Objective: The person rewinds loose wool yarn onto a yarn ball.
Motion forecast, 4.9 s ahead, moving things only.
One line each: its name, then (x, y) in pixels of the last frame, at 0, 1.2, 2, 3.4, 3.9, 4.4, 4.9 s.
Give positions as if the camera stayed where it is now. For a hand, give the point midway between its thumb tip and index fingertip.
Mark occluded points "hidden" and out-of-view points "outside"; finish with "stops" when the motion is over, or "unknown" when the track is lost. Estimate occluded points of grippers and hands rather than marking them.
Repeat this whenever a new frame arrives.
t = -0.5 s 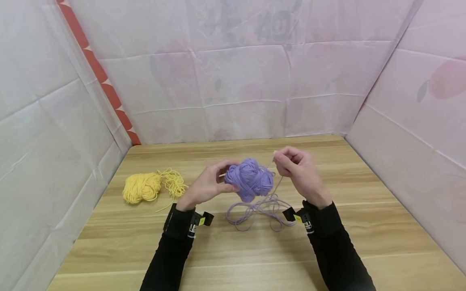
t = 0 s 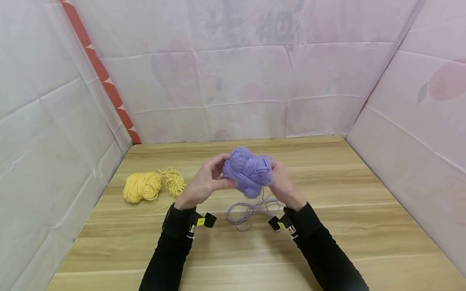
purple yarn ball: (248, 171) (231, 151) (253, 177) (225, 145) (242, 160) (253, 176) (250, 170)
left hand: (245, 173) (231, 156) (251, 179) (227, 151) (241, 164) (252, 178) (248, 173)
right hand: (260, 169) (258, 178) (279, 166) (252, 182) (279, 165) (288, 155) (264, 168)

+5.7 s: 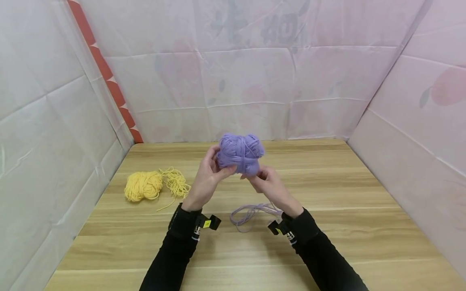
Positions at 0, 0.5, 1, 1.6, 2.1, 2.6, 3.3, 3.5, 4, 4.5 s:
purple yarn ball: (240, 154) (236, 151) (248, 163) (255, 175) (256, 176) (251, 168) (238, 149) (236, 149) (245, 158) (256, 170)
left hand: (239, 158) (238, 156) (249, 167) (256, 178) (254, 179) (248, 169) (236, 153) (237, 154) (244, 163) (255, 174)
right hand: (252, 178) (256, 180) (271, 172) (279, 168) (275, 164) (264, 165) (253, 181) (257, 180) (274, 170) (282, 160)

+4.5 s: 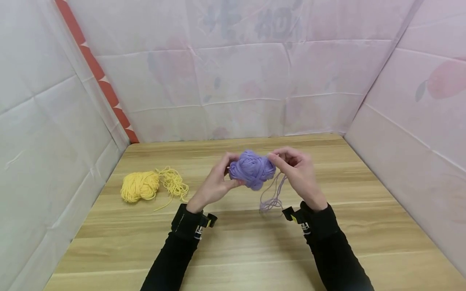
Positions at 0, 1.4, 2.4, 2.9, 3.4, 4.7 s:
purple yarn ball: (252, 169) (239, 152) (244, 161) (252, 171) (256, 181) (224, 144)
left hand: (251, 172) (237, 156) (244, 166) (252, 175) (254, 181) (227, 153)
right hand: (278, 159) (255, 178) (272, 176) (277, 166) (277, 168) (251, 183)

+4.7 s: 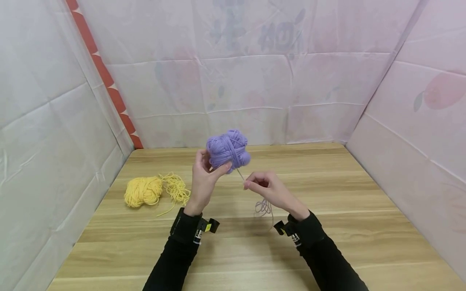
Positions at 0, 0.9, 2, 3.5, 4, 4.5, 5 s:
purple yarn ball: (228, 150) (247, 174) (252, 177) (246, 178) (255, 194) (250, 180) (232, 157)
left hand: (230, 158) (247, 177) (253, 179) (249, 181) (257, 196) (251, 183) (235, 159)
right hand: (253, 188) (281, 177) (266, 178) (287, 177) (287, 166) (267, 177) (256, 188)

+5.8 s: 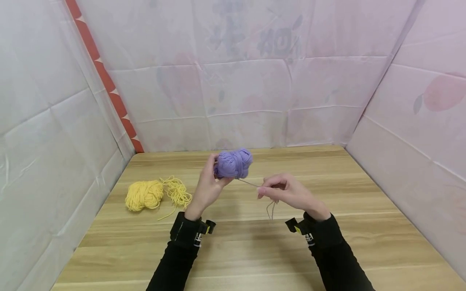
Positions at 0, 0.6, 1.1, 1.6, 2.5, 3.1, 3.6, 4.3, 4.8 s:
purple yarn ball: (233, 163) (244, 182) (253, 200) (248, 183) (228, 159) (244, 182) (255, 197) (238, 165) (231, 160)
left hand: (236, 168) (246, 185) (254, 201) (248, 187) (232, 165) (246, 185) (256, 197) (241, 169) (235, 166)
right hand: (269, 196) (293, 176) (289, 167) (266, 183) (262, 189) (282, 176) (282, 169) (261, 186) (264, 198)

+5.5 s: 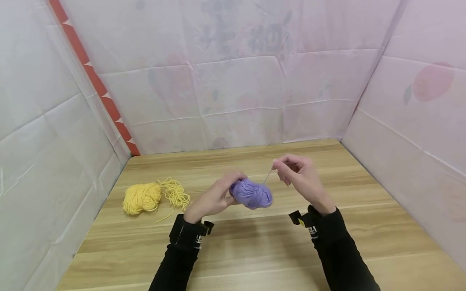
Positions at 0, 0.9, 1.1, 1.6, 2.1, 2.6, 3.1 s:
purple yarn ball: (251, 194) (228, 159) (230, 161) (245, 178) (250, 185) (249, 181) (255, 165)
left hand: (252, 193) (232, 164) (233, 167) (247, 181) (253, 188) (251, 185) (244, 170)
right hand: (282, 169) (256, 193) (261, 193) (269, 178) (268, 174) (269, 162) (263, 161)

